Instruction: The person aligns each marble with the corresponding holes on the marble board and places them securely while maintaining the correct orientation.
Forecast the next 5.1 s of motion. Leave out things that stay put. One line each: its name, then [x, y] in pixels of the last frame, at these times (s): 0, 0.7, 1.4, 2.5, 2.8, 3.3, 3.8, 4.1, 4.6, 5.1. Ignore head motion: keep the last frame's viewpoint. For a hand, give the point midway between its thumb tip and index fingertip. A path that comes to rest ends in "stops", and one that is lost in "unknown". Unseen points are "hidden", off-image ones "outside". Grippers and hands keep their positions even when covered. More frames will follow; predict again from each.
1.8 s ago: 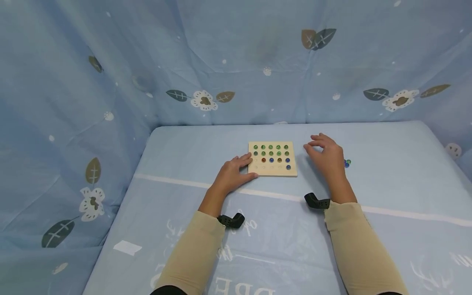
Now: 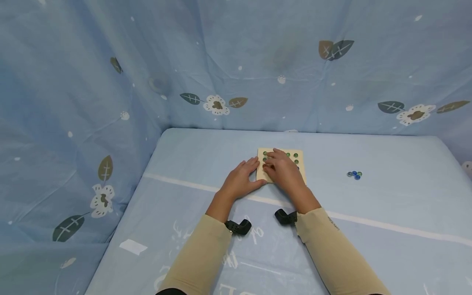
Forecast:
right hand: [262, 165] [307, 162] [362, 165] [349, 172] [349, 172] [345, 173] [345, 172] [346, 172] [343, 174] [340, 173]

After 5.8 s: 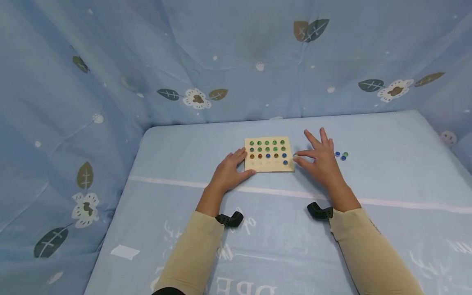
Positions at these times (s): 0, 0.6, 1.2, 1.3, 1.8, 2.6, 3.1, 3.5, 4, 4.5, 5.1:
gray-brown glass marble: [295, 156] [278, 162] stops
blue glass marble: [338, 154] [338, 154] [338, 154] [338, 154] [338, 154] [338, 154] [338, 154] [337, 155] [322, 149] [281, 156] [274, 160]
right hand: [294, 157] [277, 164] [276, 164] [276, 164] [277, 162] [328, 150] [336, 152] [335, 157] [319, 150] [279, 158] unknown

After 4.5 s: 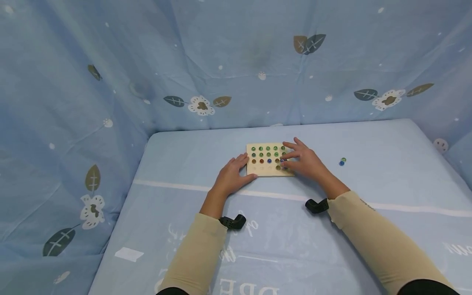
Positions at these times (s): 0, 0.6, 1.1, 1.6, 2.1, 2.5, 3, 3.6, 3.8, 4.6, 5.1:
blue glass marble: [282, 160] [275, 163] [270, 166] stops

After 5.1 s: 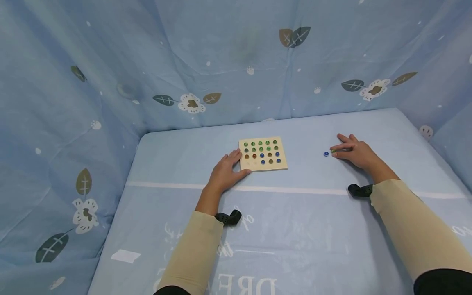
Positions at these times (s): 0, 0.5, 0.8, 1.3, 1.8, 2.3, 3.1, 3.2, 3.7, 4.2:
green glass marble: [333, 152] [332, 152] [334, 147] [309, 147] [282, 157] [263, 163] [254, 162] stops
right hand: [330, 152] [330, 153] [330, 147] [306, 149] [279, 158] [260, 165] [253, 165] [253, 165] [253, 165] [260, 158]

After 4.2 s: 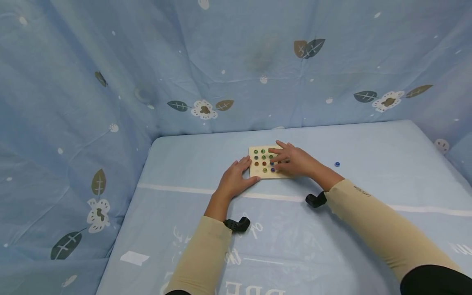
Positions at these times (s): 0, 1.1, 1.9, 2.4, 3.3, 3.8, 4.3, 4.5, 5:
blue glass marble: [337, 164] [337, 164] [337, 165] [337, 164] [312, 153] [272, 164] [257, 167] stops
right hand: [270, 165] [334, 160] [334, 165] [334, 165] [310, 154] [269, 165] [254, 170] [253, 171] [255, 168]

